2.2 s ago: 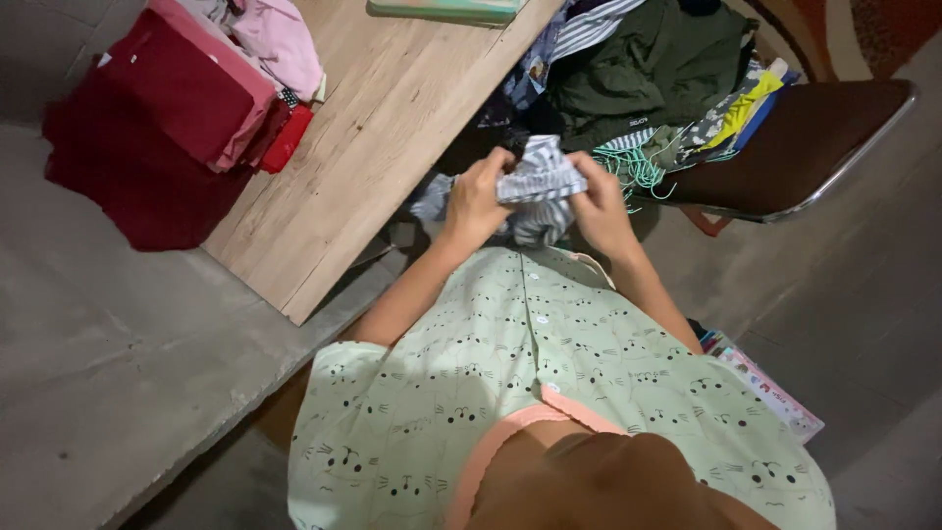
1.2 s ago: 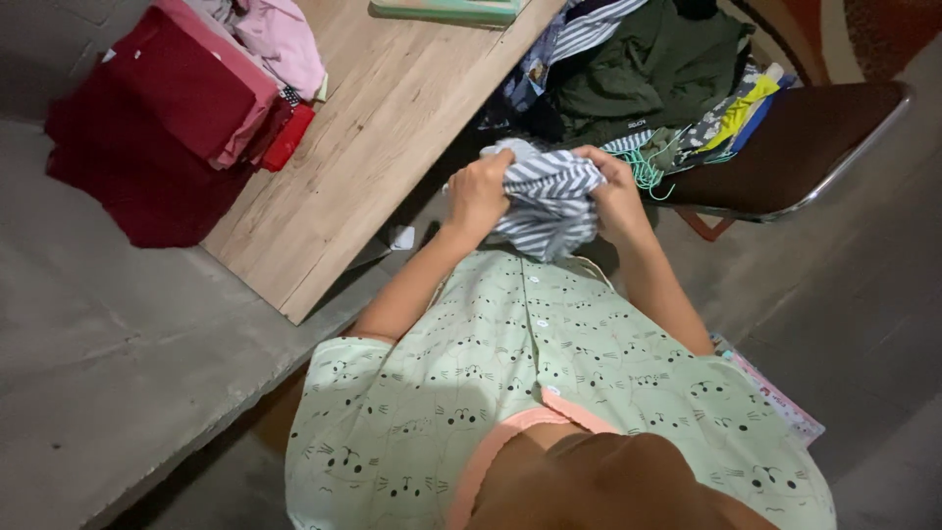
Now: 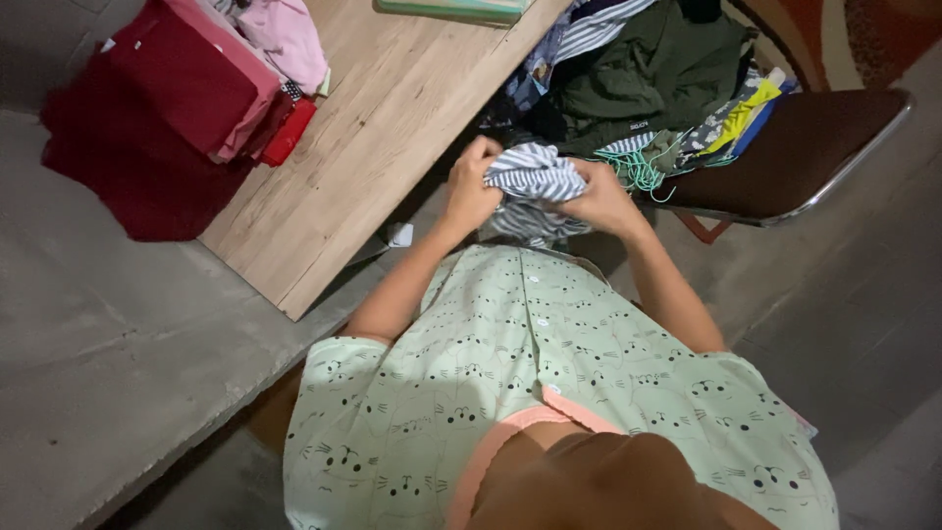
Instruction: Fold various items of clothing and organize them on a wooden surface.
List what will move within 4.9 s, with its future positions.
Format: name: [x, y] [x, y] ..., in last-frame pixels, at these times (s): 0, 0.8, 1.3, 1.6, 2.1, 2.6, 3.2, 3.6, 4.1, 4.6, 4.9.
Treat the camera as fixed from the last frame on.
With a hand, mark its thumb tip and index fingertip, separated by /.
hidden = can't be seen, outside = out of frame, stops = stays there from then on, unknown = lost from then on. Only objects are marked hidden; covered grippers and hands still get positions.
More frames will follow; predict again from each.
blue and white striped pants: [533, 187] [528, 192] [530, 195] [542, 196] [548, 194] [535, 194] [539, 202] stops
left hand: [493, 181]/[496, 169] [509, 185]/[523, 169] [507, 186]/[515, 166] [537, 212]/[520, 178] [536, 207]/[534, 181] [527, 190]/[536, 170] [535, 201]/[541, 188] [511, 189]/[519, 172] [513, 200]/[514, 181] [525, 218]/[522, 184] [523, 200]/[532, 184]
right hand: [549, 202]/[545, 183] [563, 197]/[566, 184] [552, 197]/[556, 182] [557, 182]/[550, 167] [566, 183]/[559, 169] [564, 184]/[565, 170] [558, 192]/[561, 174] [548, 202]/[550, 182] [557, 215]/[555, 183] [569, 184]/[559, 170] [558, 202]/[551, 173]

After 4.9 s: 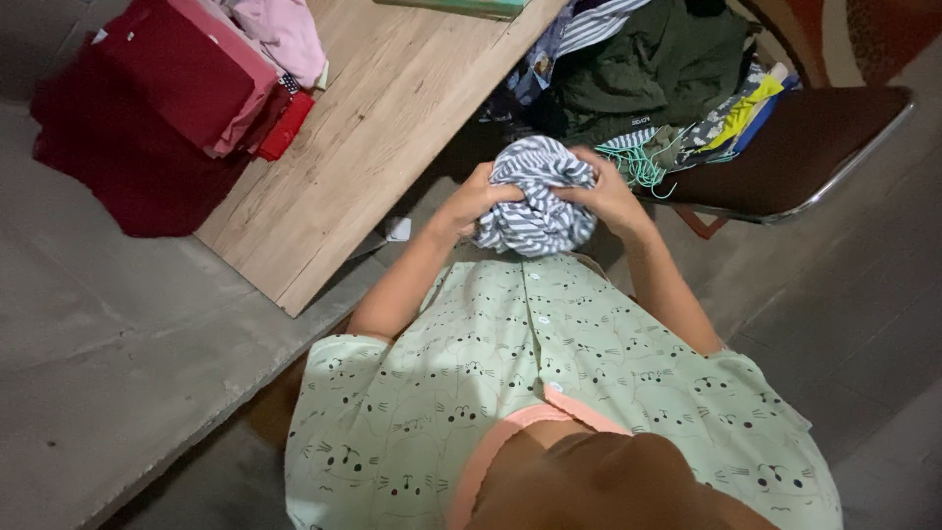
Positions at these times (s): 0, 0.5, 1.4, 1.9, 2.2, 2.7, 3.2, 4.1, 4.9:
blue and white striped pants: [537, 197] [539, 179] [517, 194] [533, 211] [539, 194] [542, 182] [534, 172] [597, 219] [591, 137]
left hand: [521, 197]/[530, 180] [521, 188]/[493, 174] [542, 227]/[525, 163] [518, 218]/[523, 191] [483, 170]/[496, 142] [487, 229]/[482, 202] [469, 195]/[443, 182] [465, 255]/[497, 252] [505, 178]/[497, 121]
right hand: [556, 198]/[549, 169] [635, 156]/[615, 162] [543, 207]/[545, 177] [572, 201]/[561, 188] [604, 193]/[594, 175] [595, 205]/[616, 185] [623, 155]/[645, 156] [641, 207]/[621, 189] [685, 180]/[652, 139]

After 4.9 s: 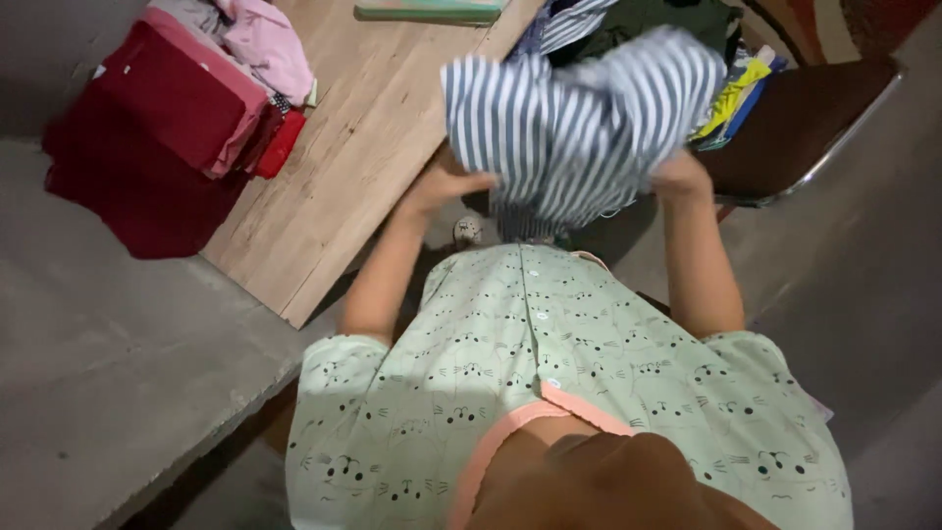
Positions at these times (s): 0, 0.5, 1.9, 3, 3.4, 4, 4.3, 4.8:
blue and white striped pants: [574, 135] [571, 143] [416, 198] [311, 204] [316, 185] [349, 149] [379, 154] [367, 159]
left hand: [492, 181]/[482, 126] [497, 139]/[496, 139] [367, 214]/[355, 192] [259, 268]/[191, 273] [193, 201]/[133, 197] [339, 225]/[315, 204] [383, 239]/[367, 222] [382, 190]/[349, 167]
right hand: [670, 172]/[635, 134] [630, 136]/[636, 110] [516, 149]/[516, 149] [388, 120]/[404, 16] [379, 47]/[387, 4] [446, 139]/[433, 109] [467, 184]/[455, 171] [383, 175]/[369, 130]

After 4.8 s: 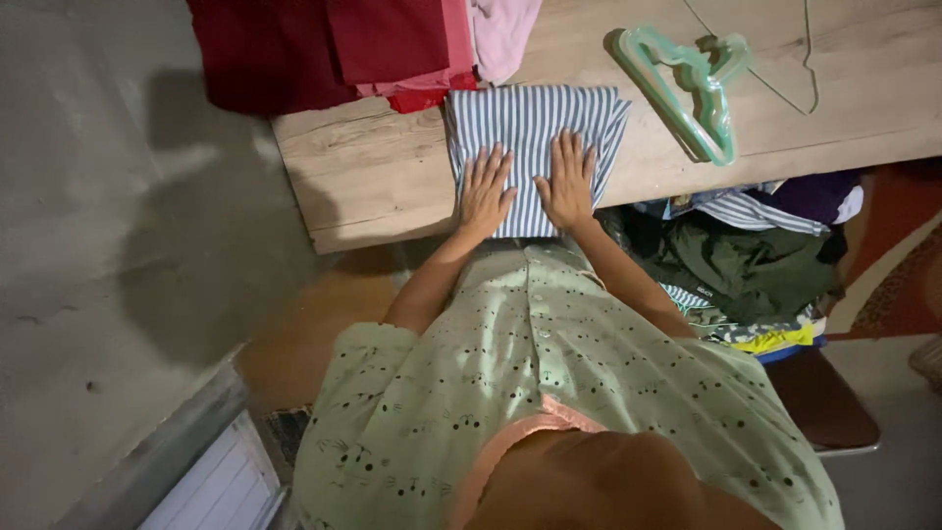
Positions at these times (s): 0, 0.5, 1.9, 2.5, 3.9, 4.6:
blue and white striped pants: [531, 156] [530, 166] [549, 165] [569, 170] [411, 185] [383, 209]
left hand: [518, 187]/[511, 150] [485, 146]/[447, 119] [503, 185]/[479, 179] [523, 182]/[518, 186] [409, 212]/[385, 182] [443, 234]/[443, 205]
right hand: [533, 178]/[555, 136] [563, 135]/[586, 83] [595, 165]/[637, 143] [609, 178]/[612, 173] [433, 210]/[438, 169] [490, 247]/[490, 226]

